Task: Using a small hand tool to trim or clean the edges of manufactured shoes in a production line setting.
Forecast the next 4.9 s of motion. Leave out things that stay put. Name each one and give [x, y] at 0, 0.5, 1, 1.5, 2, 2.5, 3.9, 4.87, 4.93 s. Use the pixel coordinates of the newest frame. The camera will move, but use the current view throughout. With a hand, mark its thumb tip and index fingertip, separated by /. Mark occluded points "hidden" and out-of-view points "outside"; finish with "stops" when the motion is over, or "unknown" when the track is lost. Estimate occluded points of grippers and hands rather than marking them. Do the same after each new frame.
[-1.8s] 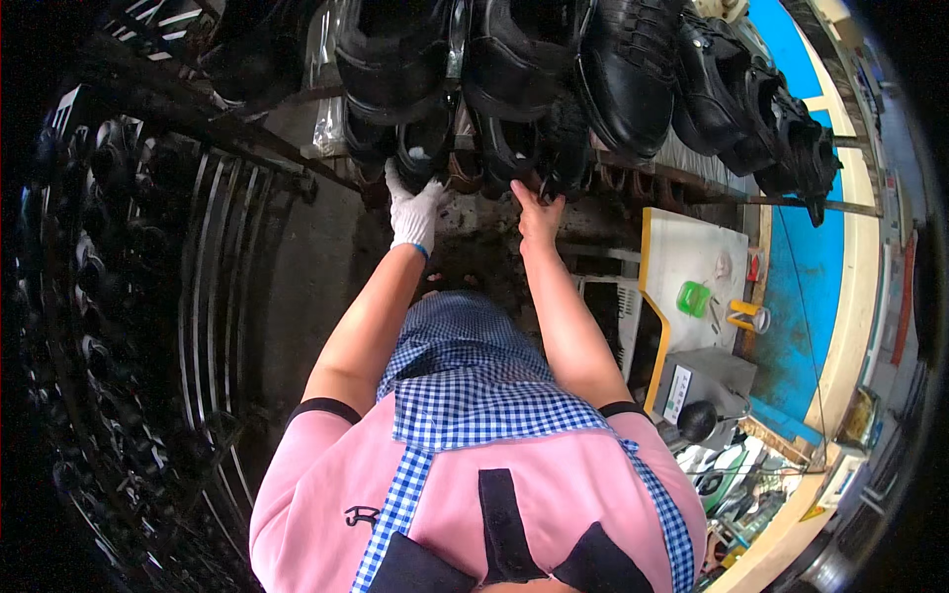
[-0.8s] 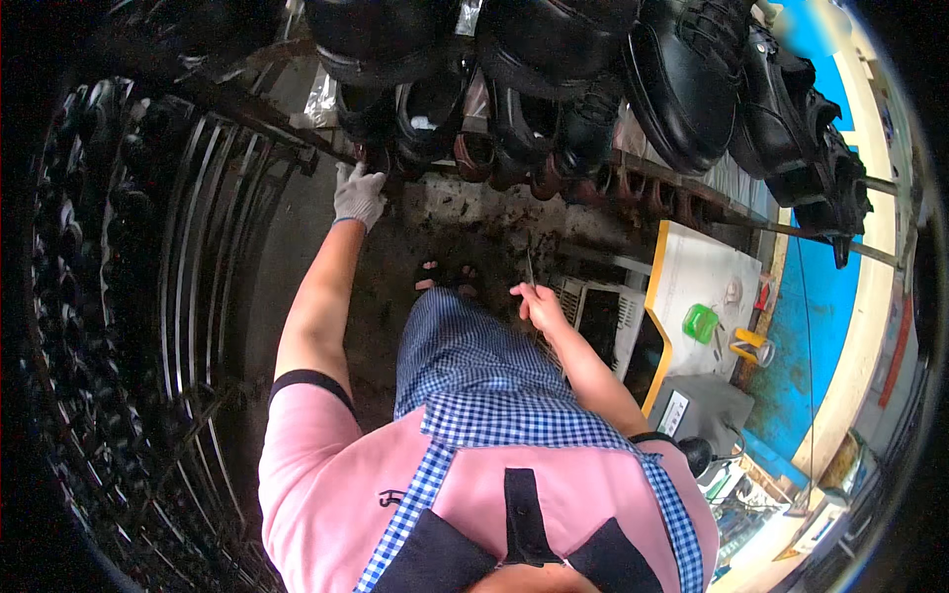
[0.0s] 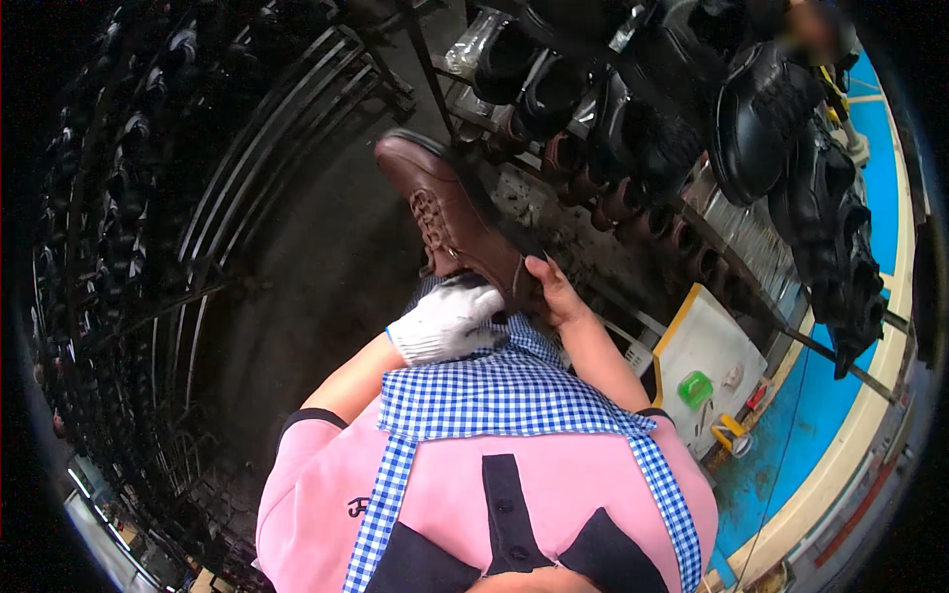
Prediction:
small yellow-handled knife: hidden hidden hidden [506, 237] [539, 295] [562, 241] hidden [613, 267] [617, 268]
brown leather lace-up shoe: [457, 219] [470, 242] [468, 219] [467, 145] [470, 135] stops
brown leather lace-up shoe: [507, 136] hidden hidden hidden [510, 126] [526, 215] [510, 189] [518, 148] [518, 148]
brown leather lace-up shoe: [562, 156] [562, 156] [562, 156] [562, 156] [562, 156] [562, 156] [562, 156] [548, 248] [543, 254]
left hand: [496, 333]/[507, 307] [412, 217]/[402, 159] [414, 172]/[408, 170] [442, 160]/[440, 134] [513, 155]/[514, 127] [506, 187]/[507, 191] [486, 213]/[491, 201] [542, 209]/[546, 204] [537, 217]/[538, 214]
right hand: [529, 257]/[509, 253] [557, 268]/[512, 263] [510, 251]/[467, 266] [491, 238]/[484, 242] [525, 294]/[511, 297] [528, 250]/[555, 224] [520, 236]/[504, 248] [591, 268]/[578, 251] [596, 270]/[580, 251]

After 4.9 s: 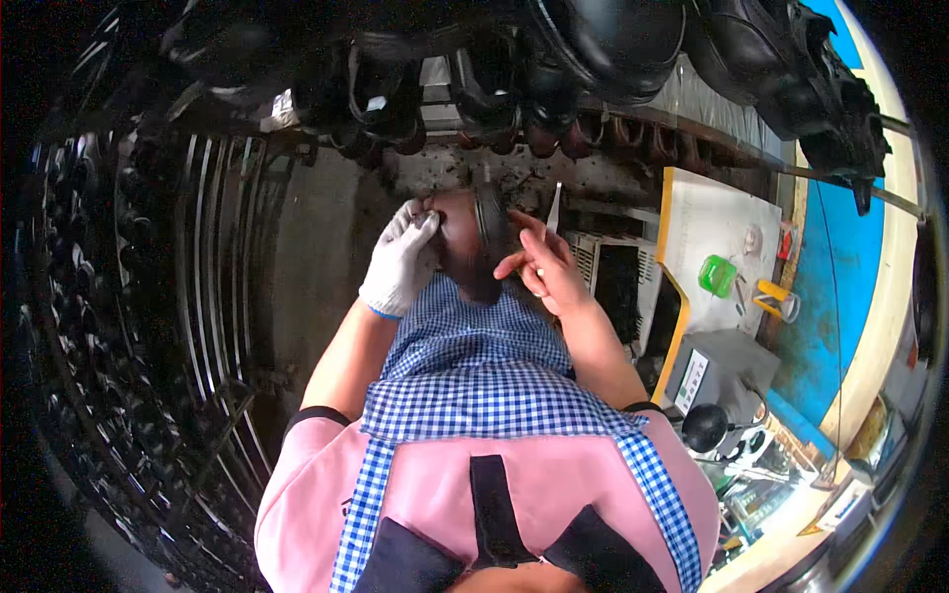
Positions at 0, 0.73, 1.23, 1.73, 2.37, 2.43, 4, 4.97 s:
small yellow-handled knife: [555, 212] hidden hidden hidden [598, 247] [602, 251] hidden hidden
brown leather lace-up shoe: [472, 240] [424, 254] [466, 191] hidden hidden hidden hidden hidden
brown leather lace-up shoe: hidden hidden hidden hidden [548, 224] [551, 237] [507, 175] hidden
left hand: [436, 216]/[436, 211] [361, 301]/[323, 267] [461, 234]/[439, 208] [437, 135]/[433, 123] [533, 205]/[533, 200] [544, 236]/[533, 233] [482, 188]/[475, 169] [536, 259]/[557, 249]
right hand: [530, 230]/[509, 214] [517, 259]/[486, 259] [518, 223]/[485, 246] [511, 254]/[493, 260] [561, 254]/[580, 222] [571, 267]/[578, 236] [529, 191]/[501, 198] [583, 255]/[557, 243]

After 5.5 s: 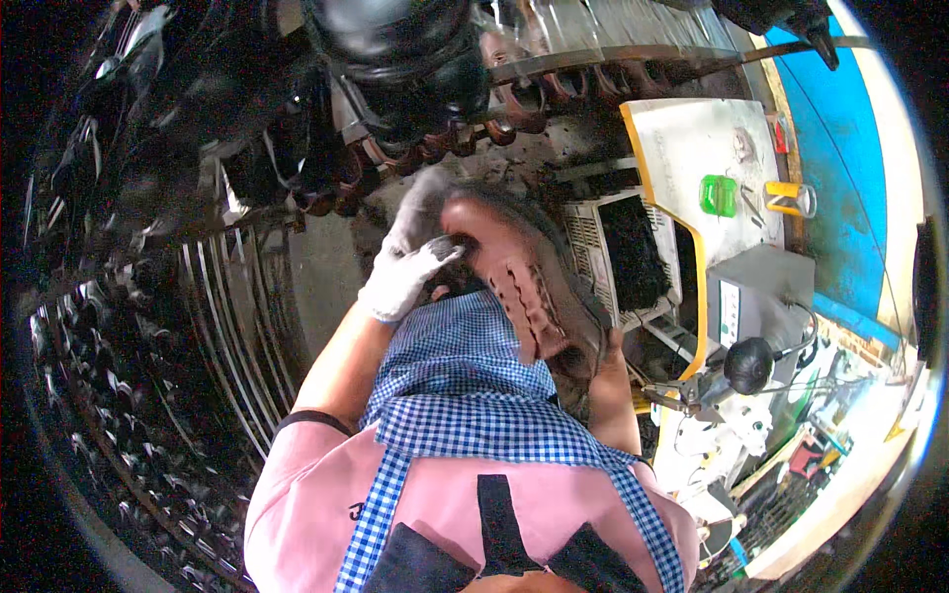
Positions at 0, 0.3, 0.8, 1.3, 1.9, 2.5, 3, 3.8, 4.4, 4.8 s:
small yellow-handled knife: hidden hidden hidden hidden hidden [473, 319] [459, 327] [476, 337] [498, 321] [531, 333]
brown leather lace-up shoe: [522, 277] [508, 290] [514, 252] [523, 247] [462, 228] [397, 281] [395, 298] [417, 311] [422, 304] [426, 294]
left hand: [457, 244]/[440, 179] [462, 250]/[458, 187] [443, 186]/[451, 187] [486, 227]/[494, 184] [450, 214]/[450, 197] [456, 323]/[464, 290] [458, 345]/[464, 324] [470, 351]/[475, 334] [467, 362]/[474, 330] [455, 338]/[470, 307]
right hand: [564, 352]/[556, 328] [585, 338]/[553, 308] [579, 279]/[525, 276] [570, 268]/[516, 283] [506, 300]/[535, 248] [502, 305]/[490, 289] [489, 324]/[491, 309] [506, 338]/[510, 320] [514, 324]/[519, 311] [541, 332]/[552, 320]

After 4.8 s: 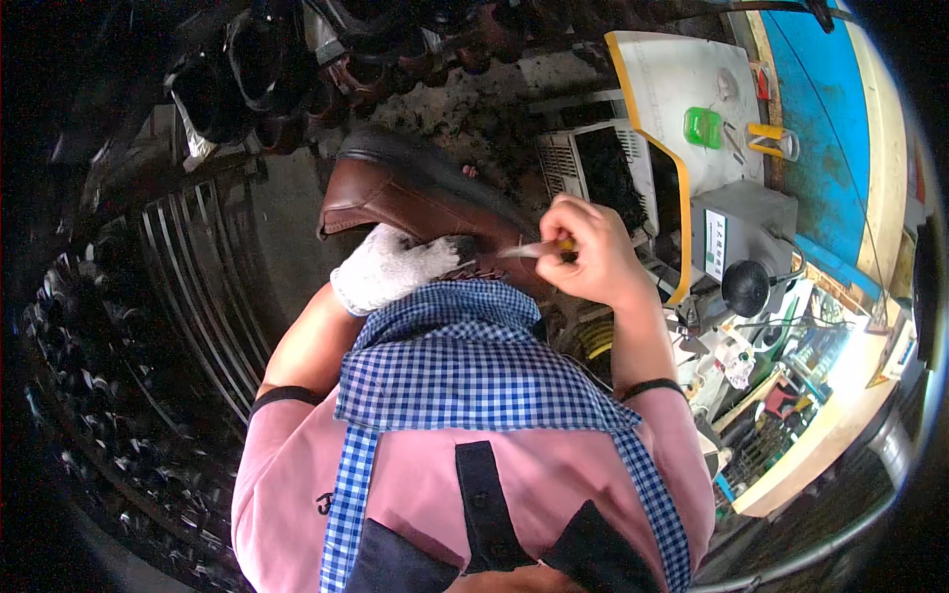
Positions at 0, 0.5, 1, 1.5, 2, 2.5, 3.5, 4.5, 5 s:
small yellow-handled knife: [537, 249] [571, 160] [534, 181] [570, 166] [604, 230] hidden hidden [563, 196] [648, 193]
brown leather lace-up shoe: [426, 208] [504, 166] [400, 13] [466, 28] [466, 28] hidden hidden hidden hidden
brown leather lace-up shoe: hidden [517, 22] [517, 22] [518, 23] [583, 148] [536, 180] [519, 154] [455, 32] [455, 32]
brown leather lace-up shoe: hidden hidden [562, 11] [562, 11] [562, 11] hidden hidden [569, 17] [634, 148]
left hand: [456, 258]/[468, 225] [461, 221]/[466, 186] [404, 49]/[402, 37] [517, 62]/[523, 52] [552, 203]/[554, 191] [485, 189]/[484, 145] [490, 131]/[488, 114] [557, 52]/[560, 38] [587, 129]/[592, 113]
right hand: [547, 249]/[559, 234] [534, 171]/[557, 148] [523, 195]/[528, 185] [556, 175]/[543, 170] [616, 208]/[595, 182] [581, 266]/[574, 233] [570, 200]/[526, 204] [548, 199]/[533, 198] [633, 194]/[619, 170]

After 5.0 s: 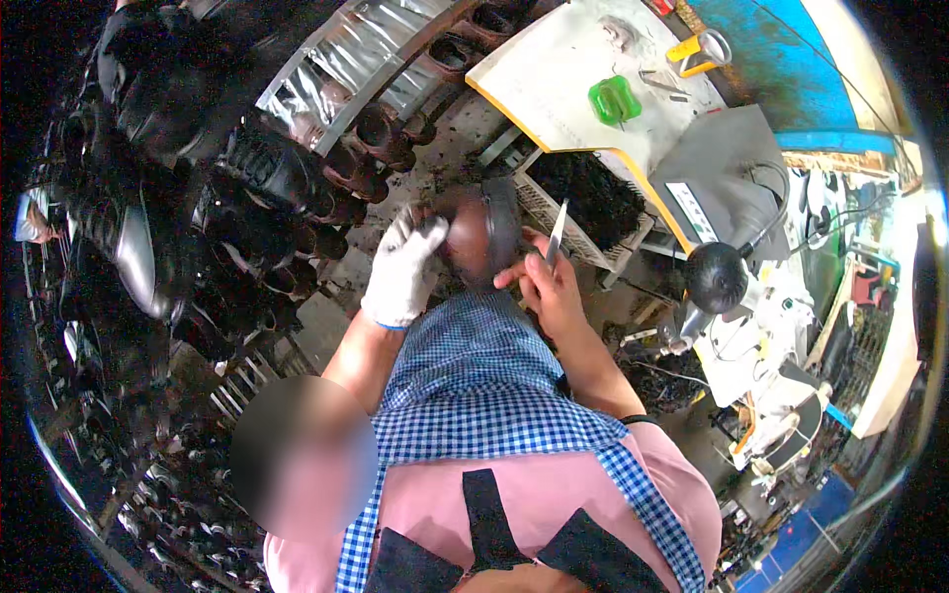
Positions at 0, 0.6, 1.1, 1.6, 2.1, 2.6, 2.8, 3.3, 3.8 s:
small yellow-handled knife: [556, 236] [543, 287] hidden hidden hidden [504, 275] [423, 307] [396, 382] [417, 362]
brown leather lace-up shoe: [479, 234] [440, 286] [430, 351] [435, 333] [430, 311] [351, 335] [339, 424] [350, 454] [362, 439]
left hand: [443, 234]/[443, 212] [407, 360]/[418, 357] [378, 348]/[351, 281] [397, 317]/[369, 253] [380, 258]/[354, 217] [321, 288]/[297, 251] [353, 386]/[338, 308] [366, 424]/[355, 337] [376, 409]/[370, 321]
right hand: [531, 255]/[523, 226] [517, 342]/[524, 279] [536, 339]/[516, 296] [503, 349]/[489, 299] [520, 329]/[472, 333] [510, 284]/[494, 279] [474, 332]/[446, 315] [476, 386]/[410, 396] [495, 375]/[431, 373]

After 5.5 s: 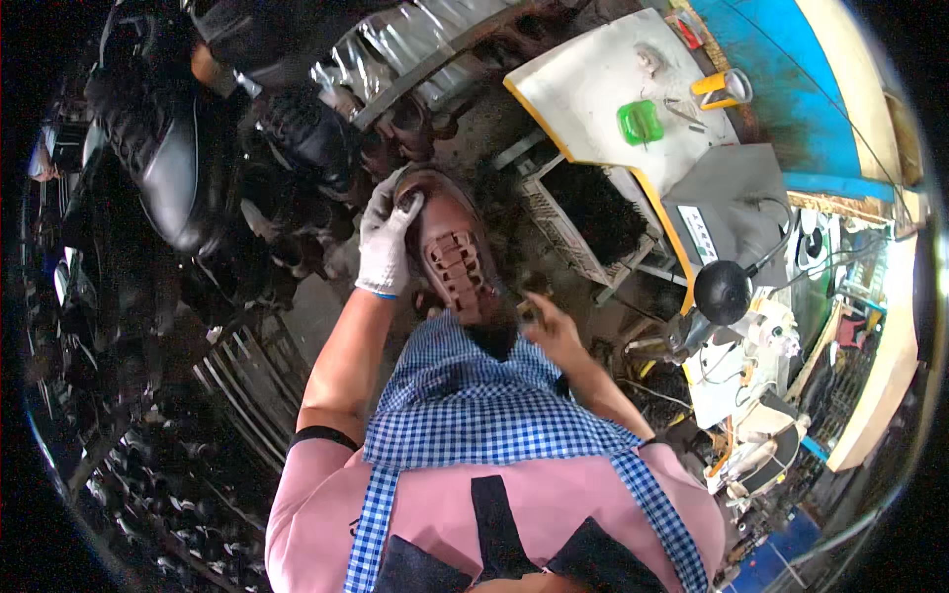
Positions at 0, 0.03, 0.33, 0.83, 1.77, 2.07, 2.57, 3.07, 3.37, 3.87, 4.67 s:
brown leather lace-up shoe: [457, 258] [464, 249] [489, 203] [462, 106] hidden hidden hidden hidden hidden hidden hidden
metal shoe rack with plastic-wrapped shelves: [259, 141] [259, 141] [259, 141] [259, 141] [194, 259] [195, 316] [261, 420] [314, 461] [313, 438] [315, 481] [284, 448]
left hand: [421, 202]/[413, 177] [417, 188]/[409, 169] [453, 147]/[437, 133] [273, 329]/[260, 324] [191, 445]/[184, 420] [240, 453]/[213, 471] [304, 562]/[285, 546] [361, 556]/[346, 558] [393, 553]/[381, 562] [433, 579]/[423, 586] [372, 397]/[347, 401]
right hand: [523, 325]/[530, 292] [520, 332]/[527, 294] [524, 266]/[528, 254] [480, 119]/[488, 126] [505, 42]/[494, 49] [472, 79]/[458, 76] [510, 179]/[491, 184] [402, 210]/[394, 227] [357, 248]/[356, 267] [322, 330]/[328, 331] [353, 349]/[363, 348]

